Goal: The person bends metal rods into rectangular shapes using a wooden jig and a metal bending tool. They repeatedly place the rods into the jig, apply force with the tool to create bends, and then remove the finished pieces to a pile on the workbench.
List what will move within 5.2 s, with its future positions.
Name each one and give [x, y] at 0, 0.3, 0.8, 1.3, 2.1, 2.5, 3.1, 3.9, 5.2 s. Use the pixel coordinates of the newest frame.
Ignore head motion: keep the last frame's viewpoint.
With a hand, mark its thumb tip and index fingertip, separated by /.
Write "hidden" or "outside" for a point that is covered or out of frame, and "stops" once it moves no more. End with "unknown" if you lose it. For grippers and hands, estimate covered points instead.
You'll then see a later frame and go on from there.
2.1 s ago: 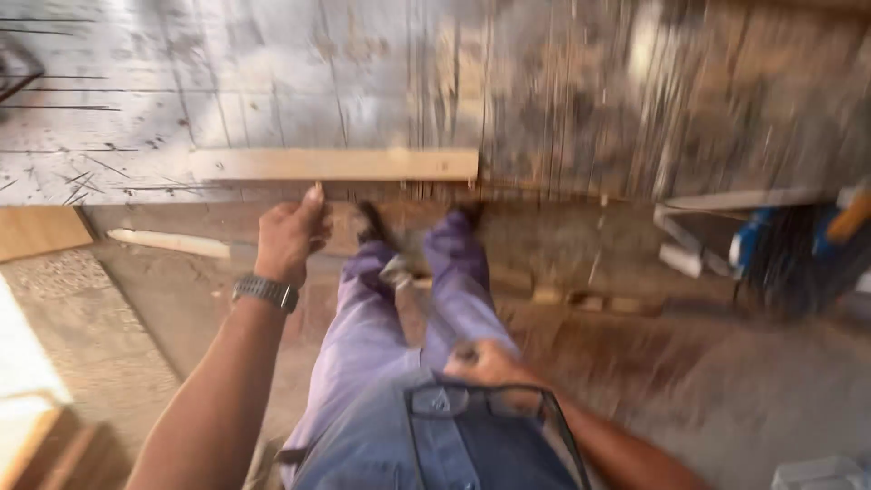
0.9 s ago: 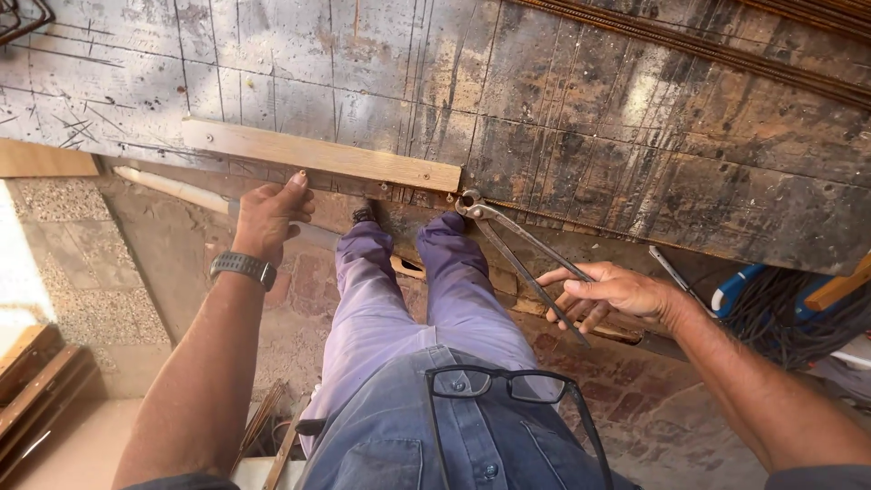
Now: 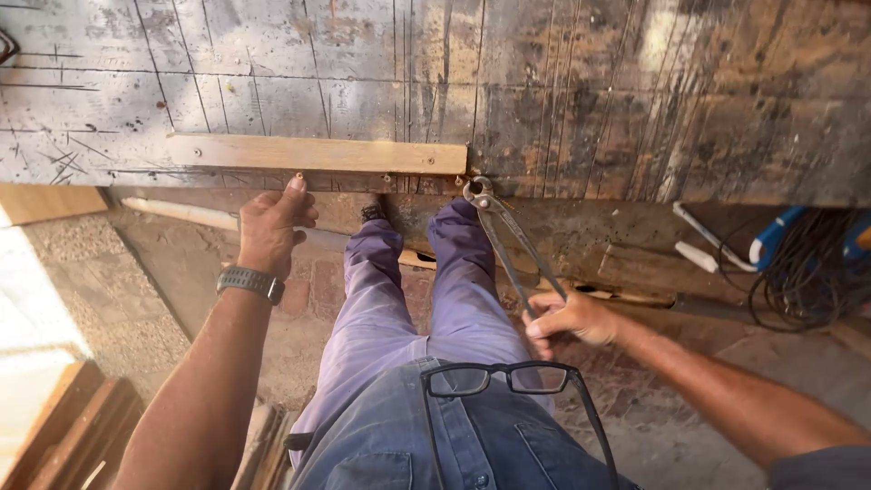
long steel pincers: [512, 248] [464, 257] [425, 259] [418, 249] [491, 288] [511, 278] [507, 197] [530, 100] [552, 232]
thin metal rod: [483, 199] [476, 203] [460, 214] [456, 215] [462, 210] [458, 224] [422, 236] [480, 179] [507, 182]
left hand: [302, 177]/[310, 199] [303, 177]/[312, 202] [302, 177]/[313, 202] [303, 178]/[314, 203] [303, 181]/[314, 200] [301, 185]/[311, 205] [316, 278]/[361, 272] [391, 187]/[404, 207] [385, 189]/[399, 207]
right hand: [525, 335]/[529, 332] [430, 342]/[433, 341] [361, 315]/[365, 314] [350, 301]/[355, 299] [451, 353]/[447, 339] [454, 312]/[458, 313] [520, 291]/[526, 290] [543, 188]/[555, 182] [601, 257]/[576, 265]

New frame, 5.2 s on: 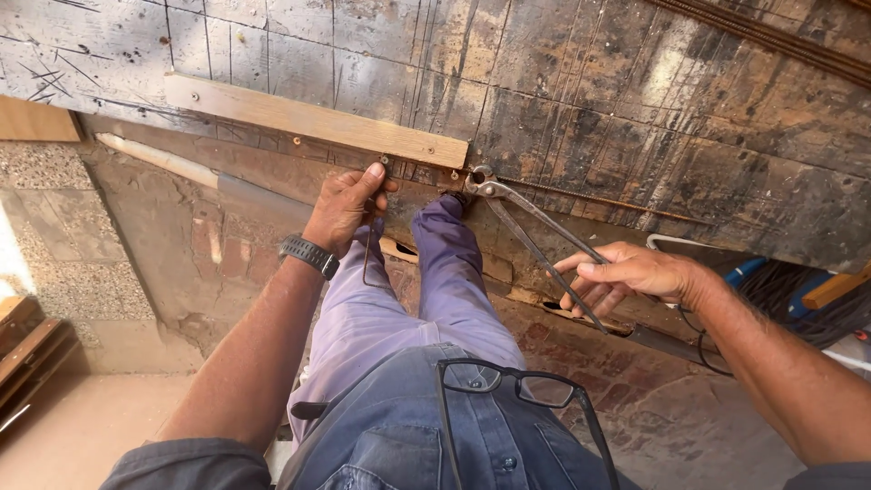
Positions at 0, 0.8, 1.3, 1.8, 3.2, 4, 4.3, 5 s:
long steel pincers: [538, 237] [527, 236] [490, 255] [513, 252] [479, 257] [415, 246] [403, 244] [395, 237]
thin metal rod: [504, 181] [504, 184] [467, 179] [497, 194] [461, 176] [457, 184] stops
right hand: [580, 267]/[554, 273] [556, 298]/[550, 301] [483, 333]/[485, 329] [547, 298]/[526, 288] [466, 330]/[465, 328] [349, 298]/[350, 297] [335, 287]/[334, 285] [324, 274]/[324, 273]

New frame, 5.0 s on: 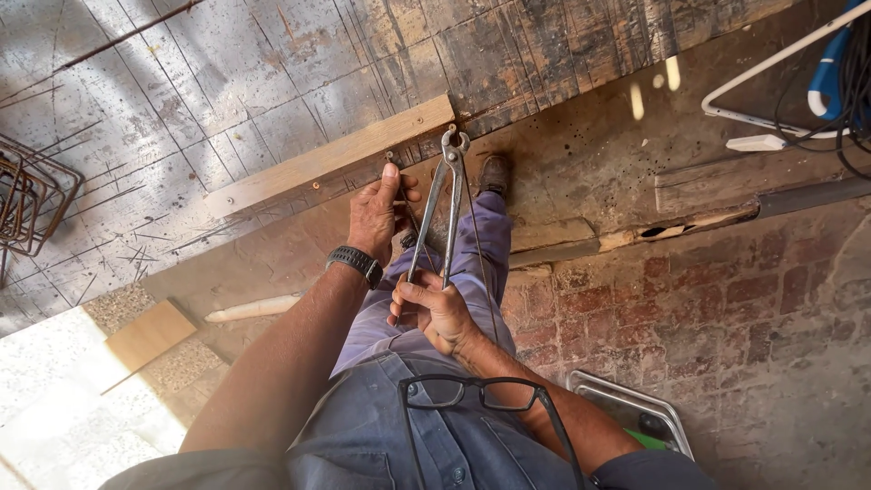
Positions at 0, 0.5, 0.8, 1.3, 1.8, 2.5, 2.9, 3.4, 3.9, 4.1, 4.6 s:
long steel pincers: [438, 218] [441, 218] [439, 216] [440, 219] [527, 201] [507, 104] [556, 24] [497, 77] [403, 29] [401, 30] [424, 26]
thin metal rod: [457, 140] [458, 141] [458, 140] [457, 141] [460, 144] [470, 166] [513, 124] [415, 155] [407, 188] stops
left hand: [393, 163]/[414, 181] [392, 164]/[413, 182] [392, 164]/[413, 184] [391, 164]/[413, 184] [392, 164]/[413, 184] [398, 169]/[406, 170] [401, 131]/[406, 140] [347, 201]/[352, 204] [320, 198]/[351, 232] [321, 195]/[345, 227] [327, 192]/[352, 227]
right hand: [398, 284]/[399, 285] [411, 279]/[405, 285] [402, 276]/[398, 283] [409, 278]/[397, 282] [505, 279]/[508, 274] [515, 232]/[519, 211] [577, 142]/[565, 121] [579, 181]/[564, 156] [474, 111]/[469, 101] [471, 114]/[470, 102] [482, 117]/[492, 96]

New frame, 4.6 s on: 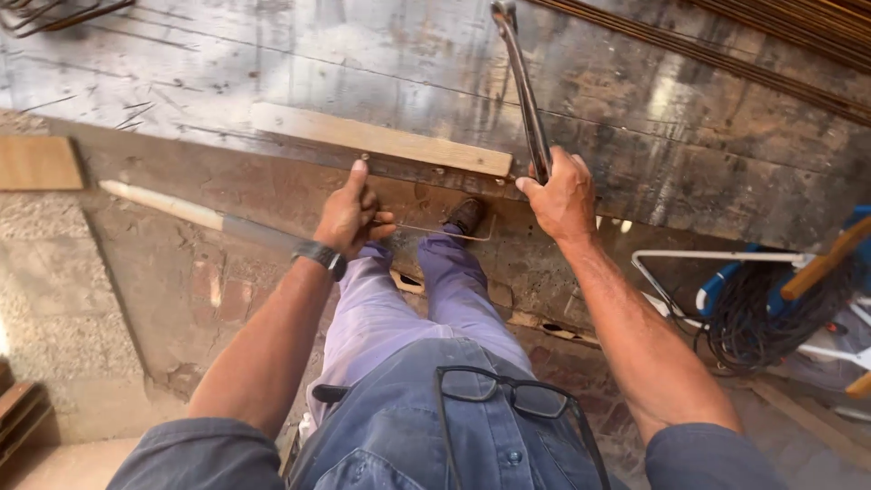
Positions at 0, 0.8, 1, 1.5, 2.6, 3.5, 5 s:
long steel pincers: [524, 93] [562, 235] [570, 234] [564, 232] [485, 260] [451, 244] [459, 255]
right hand: [522, 184]/[540, 176] [609, 266]/[579, 265] [619, 258]/[587, 262] [604, 254]/[603, 283] [454, 330]/[455, 327] [389, 291]/[392, 290] [417, 308]/[406, 280]

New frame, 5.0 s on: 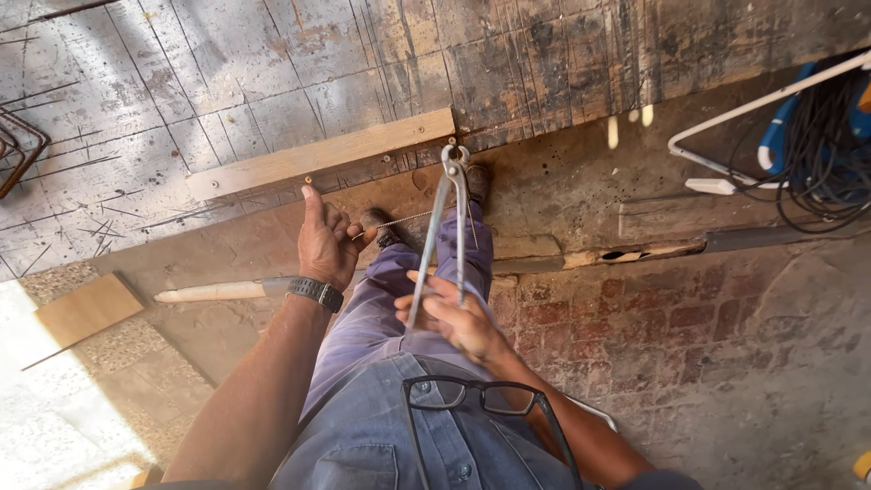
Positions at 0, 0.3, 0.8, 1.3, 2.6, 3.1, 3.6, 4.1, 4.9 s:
long steel pincers: [446, 231] [526, 185] [508, 106] [493, 110] [507, 103] [458, 91] [398, 113] [433, 37] [493, 30]
thin metal rod: [389, 193] [390, 191] [394, 183] [388, 179] [390, 193] [421, 205] [416, 201] [434, 214] [437, 215]
left hand: [305, 185]/[326, 229] [309, 187]/[334, 220] [309, 187]/[331, 201] [312, 184]/[331, 192] [326, 217]/[332, 197] [340, 246]/[394, 272] [375, 167]/[399, 190] [388, 175]/[407, 207] [392, 173]/[409, 185]
right hand: [423, 302]/[407, 277] [503, 258]/[507, 257] [474, 192]/[484, 182] [474, 187]/[479, 175] [488, 203]/[497, 186] [509, 182]/[505, 166] [483, 156]/[480, 144] [475, 133]/[472, 117] [513, 129]/[522, 123]

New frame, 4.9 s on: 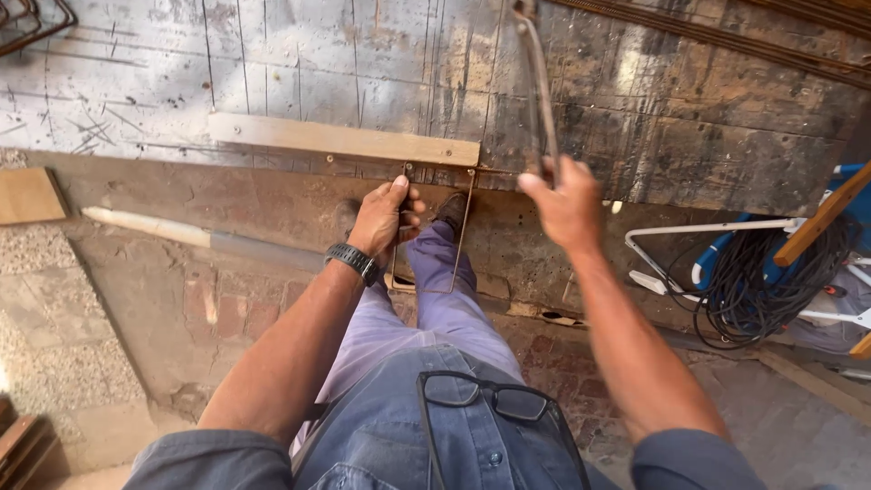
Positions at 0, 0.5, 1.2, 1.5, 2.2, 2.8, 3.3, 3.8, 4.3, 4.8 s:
long steel pincers: [540, 93] [545, 234] [549, 219] [547, 217] [464, 256] [428, 241] [417, 238] [468, 277] [497, 291] [516, 267]
thin metal rod: [431, 229] [434, 225] [434, 227] [430, 230] [433, 227] [432, 229] [431, 229] [429, 227] [429, 221] [414, 189]
left hand: [405, 178]/[416, 193] [403, 179]/[417, 191] [401, 178]/[415, 192] [399, 179]/[413, 192] [404, 177]/[418, 192] [405, 177]/[423, 193] [404, 176]/[422, 195] [415, 256]/[410, 255] [399, 278]/[400, 272] [394, 262]/[394, 256]
right hand: [527, 180]/[535, 177] [593, 262]/[569, 260] [599, 234]/[575, 244] [590, 231]/[577, 255] [437, 333]/[435, 326] [365, 290]/[370, 288] [350, 274]/[357, 273] [446, 336]/[439, 316] [504, 322]/[502, 319] [529, 314]/[526, 307]

